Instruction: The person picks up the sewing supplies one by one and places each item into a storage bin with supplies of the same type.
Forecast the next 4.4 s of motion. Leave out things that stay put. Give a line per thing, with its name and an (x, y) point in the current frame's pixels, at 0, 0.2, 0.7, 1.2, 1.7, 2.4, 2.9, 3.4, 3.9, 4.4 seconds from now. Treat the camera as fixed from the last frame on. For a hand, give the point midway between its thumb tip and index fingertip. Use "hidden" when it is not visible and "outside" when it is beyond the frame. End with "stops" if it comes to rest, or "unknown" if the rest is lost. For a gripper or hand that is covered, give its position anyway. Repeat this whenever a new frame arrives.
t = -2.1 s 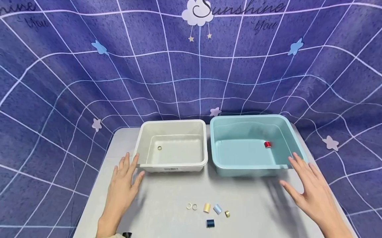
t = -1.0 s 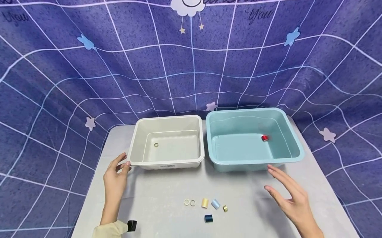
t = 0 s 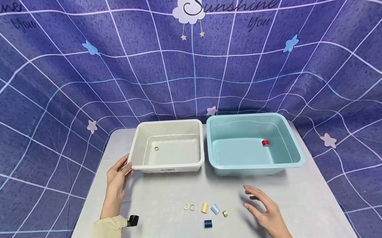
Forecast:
wide gold thimble ring: (225, 214) (225, 214) (225, 214) (225, 214) (224, 214) (222, 208) (210, 196) (194, 184) (178, 169) (171, 152)
right hand: (241, 197) (237, 200) (226, 209) (221, 215) (218, 216) (217, 210) (205, 199) (189, 187) (174, 172) (165, 153)

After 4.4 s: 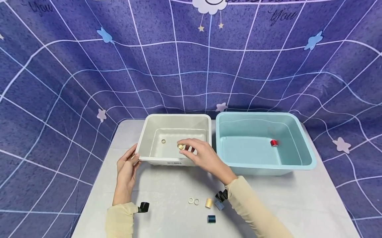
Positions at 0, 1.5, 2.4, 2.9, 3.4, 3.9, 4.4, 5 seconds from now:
wide gold thimble ring: (181, 147) (166, 120) (158, 125) (159, 129) (162, 132) (167, 136) (171, 139) (170, 141)
right hand: (175, 148) (160, 122) (153, 126) (155, 132) (158, 134) (162, 138) (167, 142) (168, 145)

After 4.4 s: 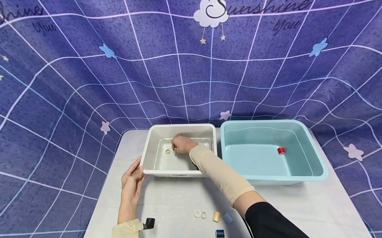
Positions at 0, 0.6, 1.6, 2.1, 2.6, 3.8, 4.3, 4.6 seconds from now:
right hand: (171, 151) (172, 154) (171, 154) (172, 153) (173, 151) (167, 140) (158, 142) (155, 144)

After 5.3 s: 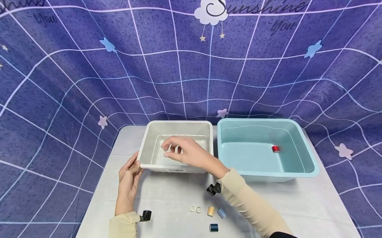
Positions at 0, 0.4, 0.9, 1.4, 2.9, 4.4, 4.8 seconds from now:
right hand: (160, 152) (167, 169) (180, 180) (191, 190) (205, 208) (189, 210) (188, 211)

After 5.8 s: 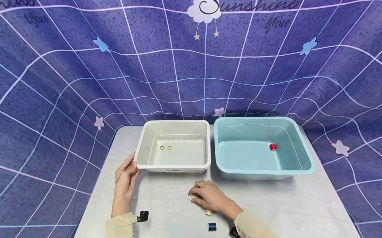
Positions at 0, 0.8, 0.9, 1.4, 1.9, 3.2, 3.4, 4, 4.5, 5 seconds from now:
thin pale metal thimble ring: (191, 197) (191, 193) (191, 193) (189, 186) (189, 172) (179, 141) (178, 139) (174, 129) (173, 123) (171, 122)
right hand: (185, 198) (185, 195) (186, 194) (185, 188) (184, 175) (174, 145) (174, 141) (170, 132) (168, 124) (166, 124)

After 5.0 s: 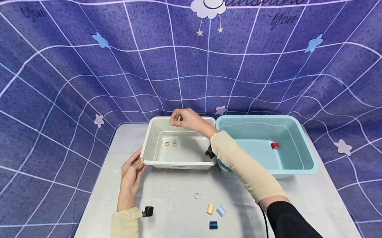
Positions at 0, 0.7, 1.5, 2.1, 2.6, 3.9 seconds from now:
thin pale metal thimble ring: (172, 120) (172, 130) (180, 140) (180, 143) stops
right hand: (167, 123) (168, 133) (177, 140) (178, 144) (178, 144) (173, 137)

